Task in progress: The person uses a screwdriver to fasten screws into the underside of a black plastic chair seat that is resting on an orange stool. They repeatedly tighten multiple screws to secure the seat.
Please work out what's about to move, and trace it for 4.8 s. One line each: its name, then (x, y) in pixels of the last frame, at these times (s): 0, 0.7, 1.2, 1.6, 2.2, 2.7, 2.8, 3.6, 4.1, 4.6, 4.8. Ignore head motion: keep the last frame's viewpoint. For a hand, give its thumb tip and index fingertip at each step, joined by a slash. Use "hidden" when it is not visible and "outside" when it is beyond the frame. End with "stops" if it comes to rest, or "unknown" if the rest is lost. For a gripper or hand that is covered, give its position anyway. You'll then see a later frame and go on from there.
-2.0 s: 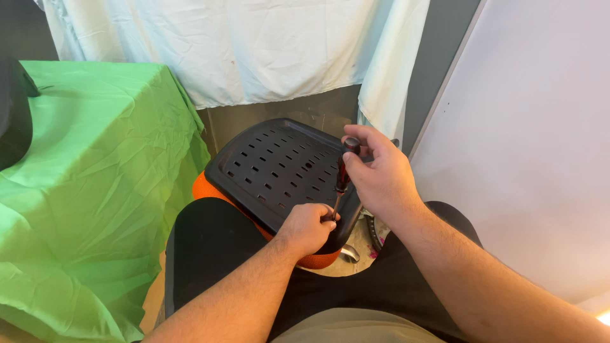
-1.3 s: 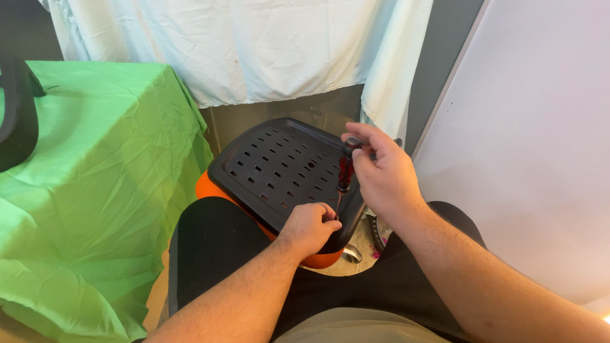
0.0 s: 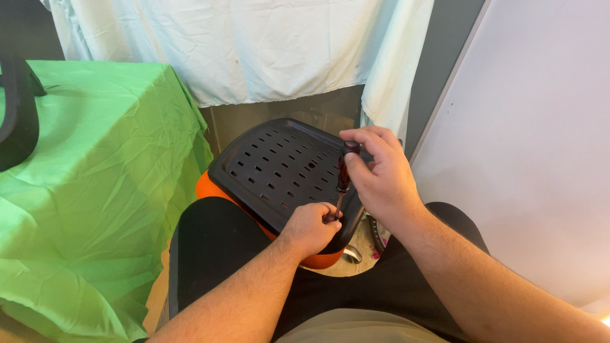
red and black screwdriver: (344, 173) (348, 162) (355, 162) (350, 162) (344, 162) (349, 158) (350, 159) (342, 158) (342, 156) (356, 163) (365, 185)
left hand: (340, 224)/(339, 217) (338, 222)/(339, 220) (342, 224)/(337, 223) (341, 224)/(335, 221) (343, 223)/(329, 220) (341, 226)/(332, 220) (342, 226)/(331, 220) (340, 226)/(341, 217) (343, 225)/(333, 221) (325, 217)/(324, 215) (332, 211)/(338, 209)
right hand: (350, 155)/(343, 136) (337, 168)/(344, 124) (348, 171)/(362, 124) (345, 170)/(351, 122) (342, 171)/(343, 126) (349, 166)/(356, 121) (351, 165)/(350, 124) (337, 163)/(338, 125) (344, 161)/(343, 121) (357, 161)/(368, 135) (373, 182)/(386, 174)

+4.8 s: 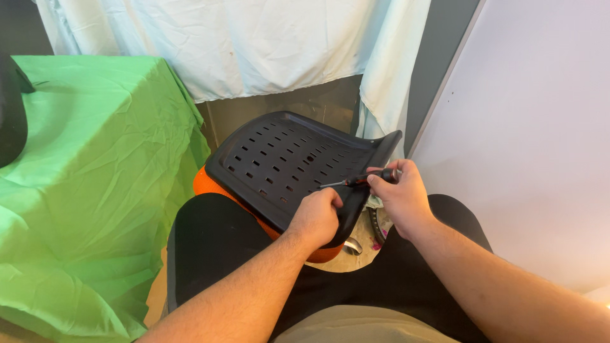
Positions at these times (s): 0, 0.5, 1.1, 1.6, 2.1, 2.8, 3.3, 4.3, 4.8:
red and black screwdriver: (364, 178) (345, 190) (315, 186) (355, 171) (328, 178) (286, 182) (275, 186) (320, 221) hidden
black perforated plastic chair seat: (294, 167) (293, 168) (287, 162) (286, 164) (284, 159) (288, 159) (297, 164) (286, 165) (291, 164)
orange padded swivel stool: (283, 191) (284, 194) (295, 193) (290, 193) (289, 190) (289, 194) (298, 197) (285, 193) (291, 192)
left hand: (330, 206)/(337, 204) (339, 231)/(328, 205) (288, 214)/(292, 200) (317, 206)/(326, 186) (286, 207)/(297, 186) (270, 203)/(273, 183) (276, 207)/(270, 164) (306, 201)/(311, 194) (309, 210)/(315, 202)
right hand: (372, 175)/(385, 167) (348, 191)/(360, 179) (319, 188)/(319, 178) (362, 180)/(362, 165) (338, 189)/(336, 174) (302, 187)/(302, 177) (287, 184)/(275, 186) (339, 182)/(333, 186) (334, 205)/(329, 213)

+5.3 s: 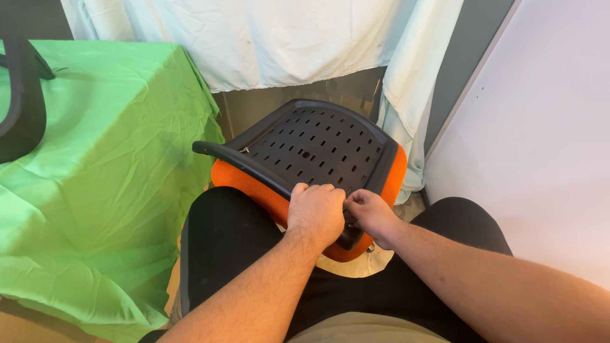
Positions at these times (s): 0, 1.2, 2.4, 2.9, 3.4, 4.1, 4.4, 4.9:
left hand: (332, 211)/(336, 208) (332, 216)/(332, 215) (369, 191)/(356, 187) (404, 188)/(393, 179) (420, 188)/(412, 174) (415, 196)/(409, 188) (415, 196)/(409, 189) (424, 195)/(414, 188)
right hand: (345, 203)/(346, 208) (339, 217)/(340, 215) (398, 189)/(389, 185) (476, 240)/(470, 243) (472, 274)/(466, 276) (445, 291)/(446, 285) (439, 298)/(438, 292) (426, 305)/(433, 299)

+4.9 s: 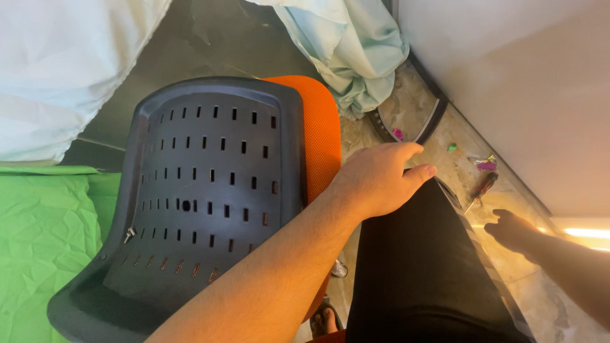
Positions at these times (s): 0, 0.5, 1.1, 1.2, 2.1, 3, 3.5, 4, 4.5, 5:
red and black screwdriver: (483, 189) (483, 189) (483, 189) (483, 189) (524, 171) (399, 282) outside outside outside outside
black perforated plastic chair seat: (191, 205) (191, 205) (191, 205) (191, 205) (191, 205) (191, 205) (191, 205) (244, 302) (234, 285) (232, 256)
left hand: (433, 170)/(416, 147) (415, 143)/(405, 140) (412, 146)/(405, 149) (413, 146)/(405, 147) (418, 155)/(410, 157) (383, 283)/(363, 255) (328, 336)/(313, 314) outside outside outside/(261, 337)
right hand: (485, 226)/(494, 210) (489, 232)/(500, 212) (492, 230)/(505, 216) (492, 229)/(505, 215) (497, 216)/(504, 218) (411, 231)/(404, 216) outside/(312, 327) (322, 323)/(319, 313) (339, 276)/(341, 262) (321, 292)/(318, 275)

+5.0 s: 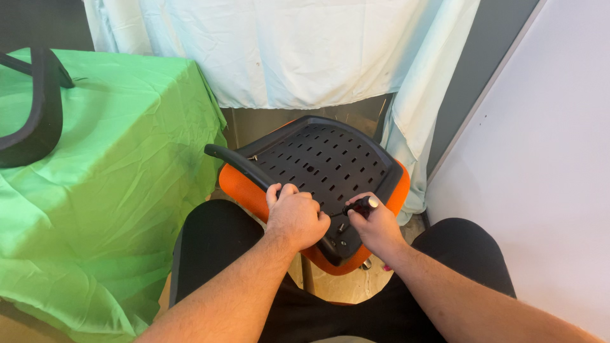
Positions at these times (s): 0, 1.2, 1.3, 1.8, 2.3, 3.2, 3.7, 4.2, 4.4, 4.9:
red and black screwdriver: (356, 206) (353, 181) (352, 181) (354, 181) (361, 183) (385, 177) stops
black perforated plastic chair seat: (314, 172) (311, 151) stops
orange padded swivel stool: (314, 197) (316, 174) (315, 174) (310, 176) stops
left hand: (321, 215)/(312, 221) (286, 205)/(292, 213) (285, 204)/(292, 213) (279, 204)/(289, 213) (249, 184)/(266, 190) (324, 216)/(325, 224) (330, 232)/(331, 232) (324, 230)/(326, 231) (323, 224)/(323, 232) (320, 219)/(322, 227)
right hand: (352, 214)/(352, 206) (349, 185)/(349, 180) (348, 188)/(349, 181) (348, 189)/(347, 182) (354, 186)/(352, 182) (375, 172)/(379, 175) (377, 172)/(379, 175) (379, 174)/(379, 175) (377, 175)/(378, 175) (373, 175)/(374, 177)

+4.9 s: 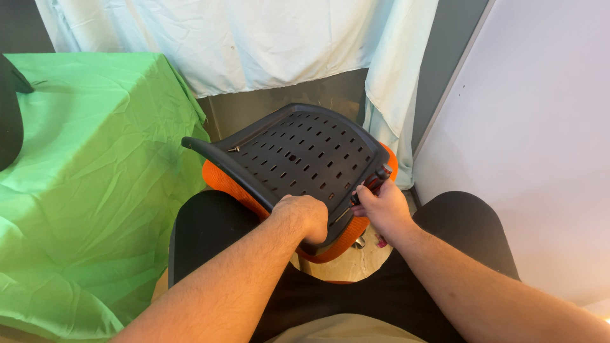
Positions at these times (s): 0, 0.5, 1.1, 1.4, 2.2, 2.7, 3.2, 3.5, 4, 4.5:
red and black screwdriver: (369, 187) (367, 186) (366, 186) (365, 186) (361, 185) (362, 186) (352, 187) stops
left hand: (306, 229)/(308, 238) (311, 239)/(311, 240) (320, 230)/(323, 226) (324, 232)/(326, 224) (312, 239)/(313, 236) (316, 230)/(319, 229) (313, 225)/(317, 226) (314, 225)/(317, 224) stops
right hand: (360, 186)/(360, 188) (358, 187)/(357, 190) (357, 187)/(360, 190) (357, 188)/(361, 189) (354, 188)/(356, 190) (354, 187)/(356, 188) (343, 196)/(350, 175) (343, 199)/(352, 170) (352, 184)/(355, 158) (350, 181)/(350, 158)

